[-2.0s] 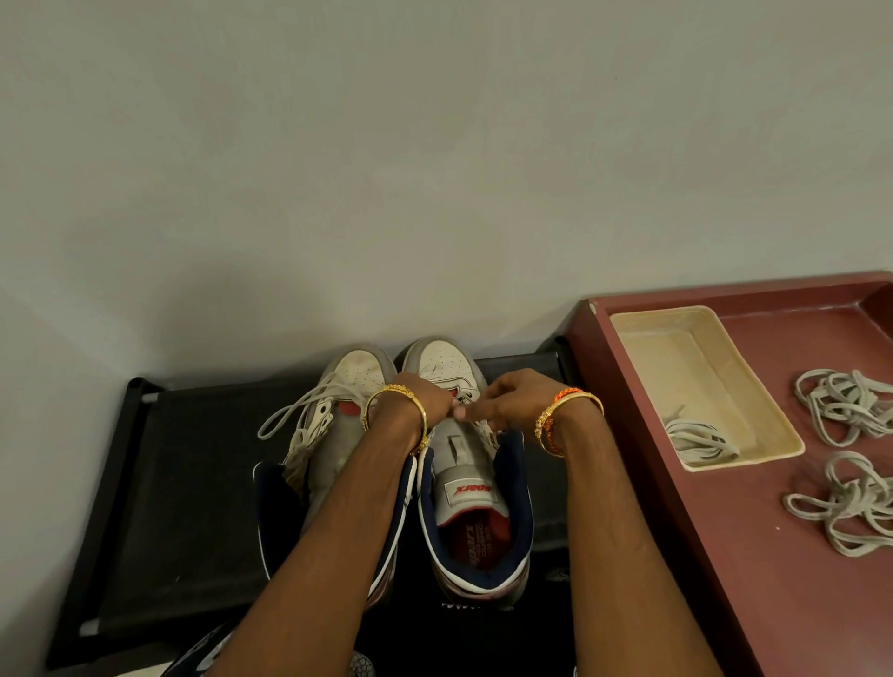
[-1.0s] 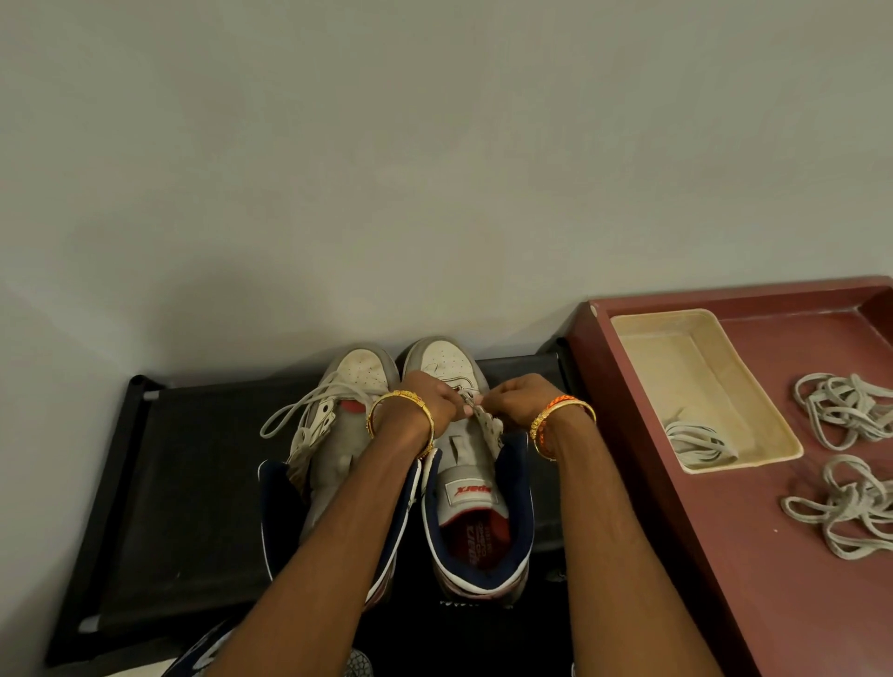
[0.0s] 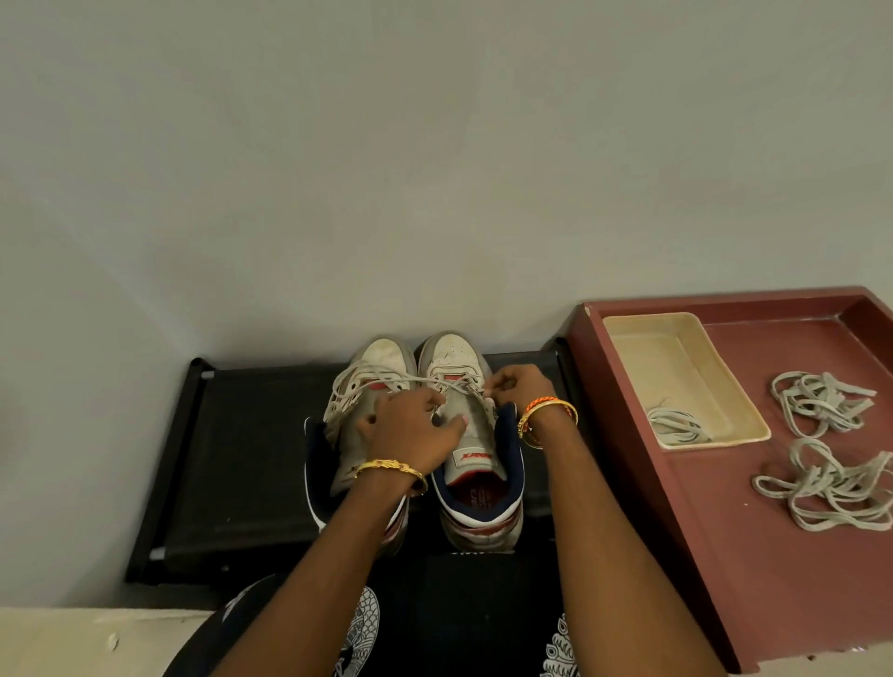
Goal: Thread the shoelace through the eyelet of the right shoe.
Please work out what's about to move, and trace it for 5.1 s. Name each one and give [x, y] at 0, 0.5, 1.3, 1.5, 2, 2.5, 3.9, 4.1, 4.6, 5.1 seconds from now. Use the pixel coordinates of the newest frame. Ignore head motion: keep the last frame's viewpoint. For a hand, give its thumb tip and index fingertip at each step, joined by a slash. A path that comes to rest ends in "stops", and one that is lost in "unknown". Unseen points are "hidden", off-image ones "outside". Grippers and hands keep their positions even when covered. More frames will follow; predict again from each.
white shoelace: [455, 385] [504, 385] [499, 386] [496, 389] [458, 384] [459, 382] [474, 372] [479, 376] [457, 371] [451, 383]
left hand: [463, 411]/[450, 402] [444, 401]/[443, 399] [387, 388]/[387, 395] [387, 376]/[387, 368] [428, 389]/[425, 387] [412, 384]/[412, 388] [332, 366]/[337, 362] [338, 368]/[345, 362] [446, 355]/[447, 363] [417, 370]/[426, 370]
right hand: [492, 397]/[486, 395] [645, 367]/[650, 352] [615, 370]/[616, 371] [587, 362]/[586, 353] [485, 393]/[486, 392] [499, 396]/[502, 401] [583, 374]/[586, 365] [593, 382]/[604, 375] [435, 369]/[418, 351] [473, 380]/[473, 378]

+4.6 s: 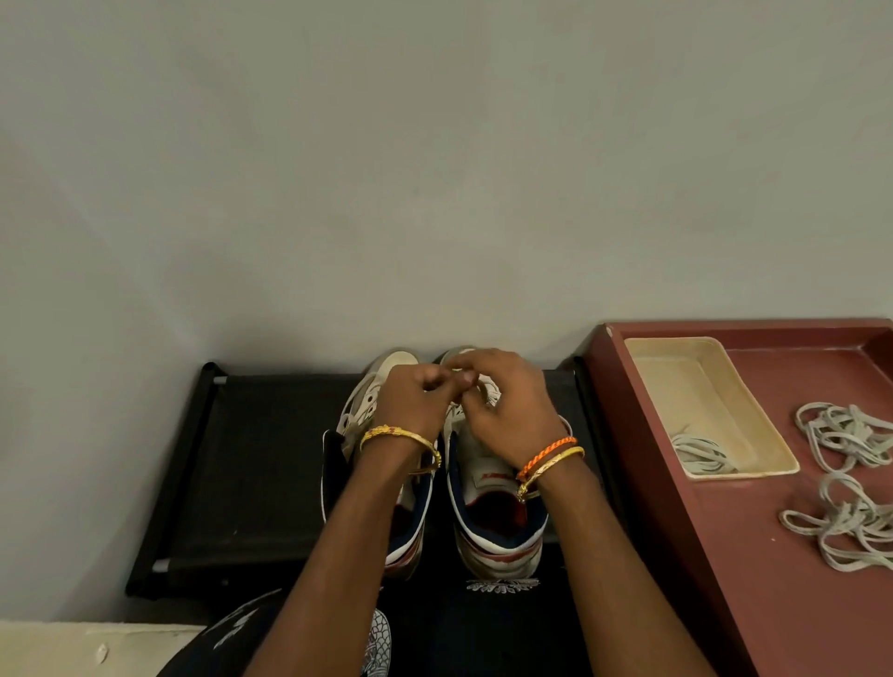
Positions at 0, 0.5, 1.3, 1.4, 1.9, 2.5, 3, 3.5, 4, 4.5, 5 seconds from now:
white shoelace: [483, 389] [471, 400] [465, 410] [465, 409] stops
left hand: [472, 372]/[472, 380] [438, 385]/[446, 385] [449, 408]/[450, 401] [448, 408]/[449, 401] [449, 408]/[447, 398] [448, 413]/[451, 402] [452, 415]/[447, 409] [452, 411]/[452, 401] [449, 410]/[450, 401] [448, 412]/[451, 404] [454, 421]/[450, 417]
right hand: [461, 387]/[443, 366] [493, 398]/[493, 396] [464, 414]/[470, 408] [465, 414]/[469, 409] [458, 415]/[466, 412] [474, 417]/[471, 408] [473, 417]/[467, 411] [472, 425]/[465, 421] [468, 426]/[463, 421] [465, 425]/[462, 415] [464, 417]/[463, 414]

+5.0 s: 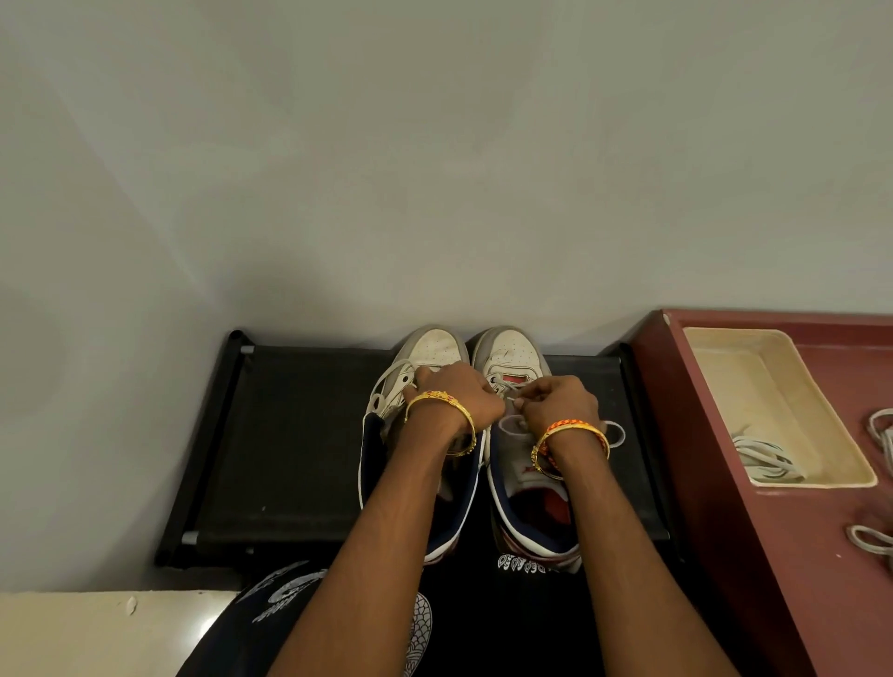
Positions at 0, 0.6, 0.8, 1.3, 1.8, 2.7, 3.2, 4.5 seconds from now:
white shoelace: [504, 388] [497, 396] [497, 395] [501, 389] [471, 388] [511, 394] [484, 395] [509, 391]
left hand: [495, 407]/[489, 403] [464, 415]/[483, 395] [460, 417]/[483, 397] [482, 388]/[478, 387] [315, 328]/[311, 327] [486, 385]/[482, 380] [356, 321]/[354, 324] [472, 373]/[464, 381]
right hand: [505, 404]/[505, 401] [504, 405]/[502, 402] [503, 402]/[501, 400] [499, 404]/[516, 385] [542, 417]/[547, 403] [547, 414]/[543, 415] [562, 417]/[557, 417] [574, 395]/[569, 398]

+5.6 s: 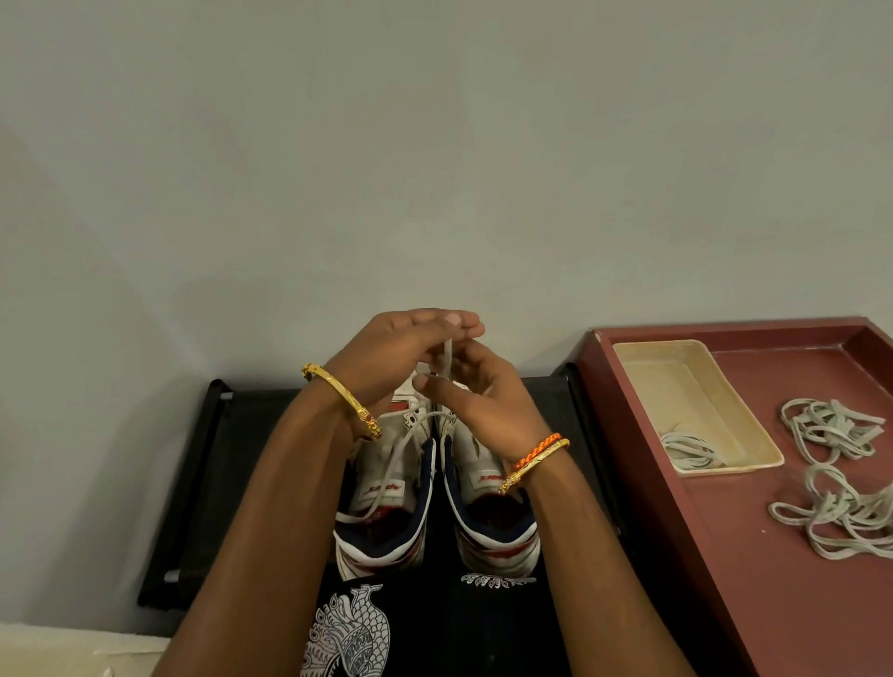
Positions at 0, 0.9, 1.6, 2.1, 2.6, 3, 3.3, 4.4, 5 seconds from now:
white shoelace: [446, 380] [430, 392] [486, 399] [484, 412] [482, 414] [486, 414] [489, 416] [485, 405] [520, 414]
left hand: [454, 321]/[479, 320] [291, 399]/[275, 402] [492, 396]/[491, 406] [462, 412]/[448, 405] [484, 430]/[461, 430] [480, 424]/[453, 428] [485, 421]/[456, 422] [487, 414]/[462, 413] [467, 418]/[463, 402]
right hand: [419, 375]/[419, 352] [553, 389]/[545, 384] [488, 394]/[487, 388] [505, 418]/[501, 427] [510, 422]/[503, 425] [493, 425]/[492, 424] [530, 423]/[502, 420] [510, 419]/[501, 421] [667, 401]/[663, 389]

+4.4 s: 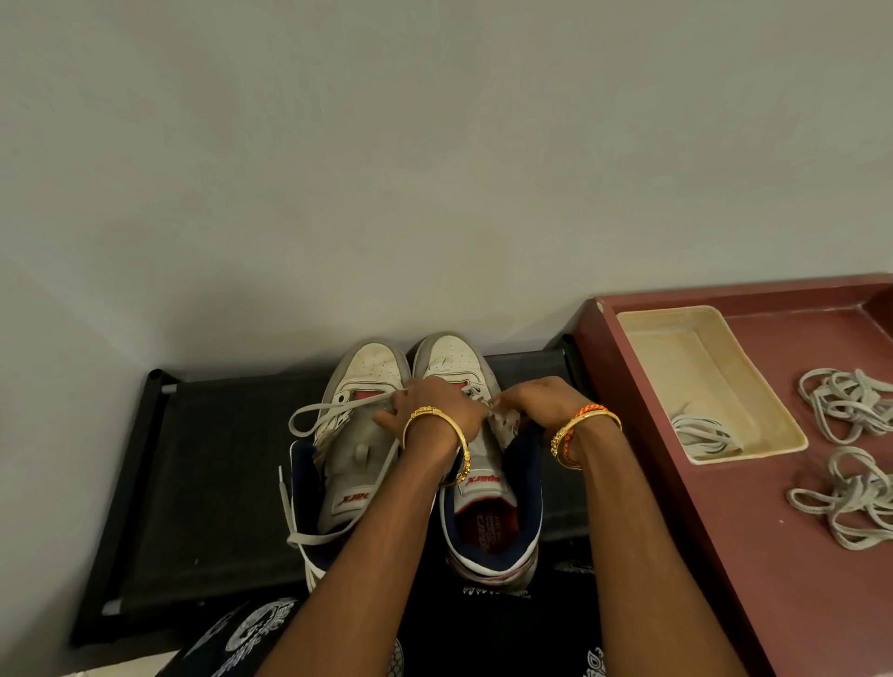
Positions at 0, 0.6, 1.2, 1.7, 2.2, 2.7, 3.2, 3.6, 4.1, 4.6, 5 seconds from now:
white shoelace: [472, 391] [513, 402] [454, 403] [495, 403] [457, 402] [485, 404] [457, 401] [492, 406] [495, 388] [479, 390] [446, 404]
left hand: [475, 401]/[446, 399] [451, 409]/[445, 391] [397, 404]/[401, 396] [416, 408]/[425, 407] [427, 405]/[423, 408] [398, 386]/[394, 383] [424, 396]/[413, 398] [434, 373]/[440, 368] [422, 354]/[440, 378] [347, 364]/[347, 377] [456, 376]/[448, 380]
right hand: [501, 409]/[491, 410] [683, 384]/[677, 368] [507, 412]/[498, 413] [630, 386]/[624, 376] [507, 409]/[501, 410] [605, 387]/[605, 374] [517, 405]/[495, 400] [535, 375]/[529, 369] [573, 346]/[588, 330] [606, 386]/[628, 366] [458, 389]/[441, 379]

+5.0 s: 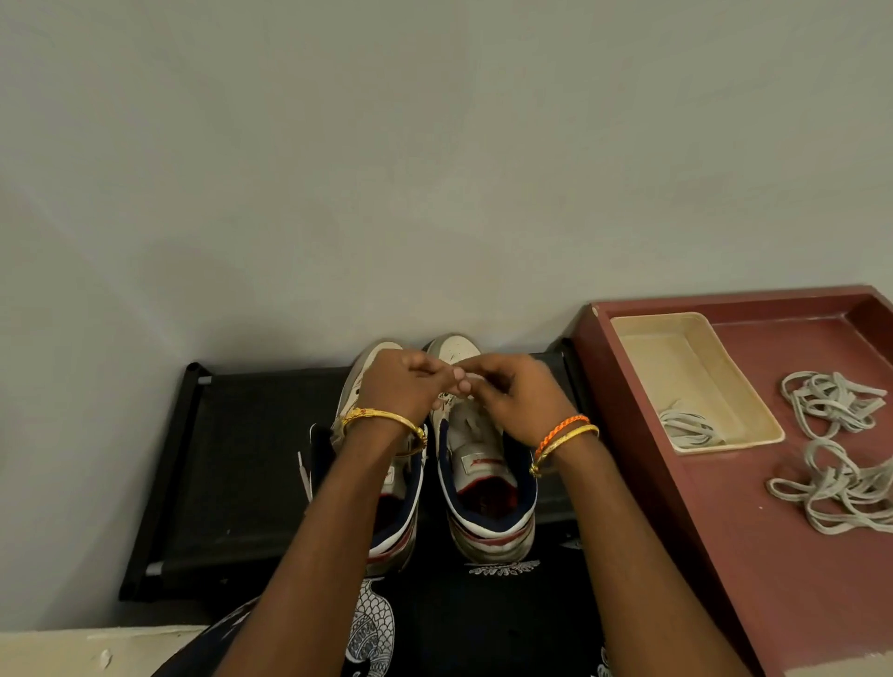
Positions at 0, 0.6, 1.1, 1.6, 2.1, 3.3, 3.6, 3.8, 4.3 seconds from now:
white shoelace: [455, 391] [462, 391] [450, 397] [447, 398] [455, 399] [457, 401] [419, 400] [424, 401] [454, 397]
left hand: [463, 365]/[457, 369] [436, 417]/[436, 405] [427, 416]/[431, 407] [428, 414]/[431, 406] [414, 393]/[417, 396] [411, 388]/[403, 387] [261, 363]/[261, 362] [285, 358]/[282, 345] [416, 403]/[409, 399]
right hand: [465, 378]/[450, 369] [487, 377]/[483, 375] [456, 398]/[455, 399] [456, 404]/[453, 410] [468, 415]/[474, 388] [495, 409]/[499, 405] stops

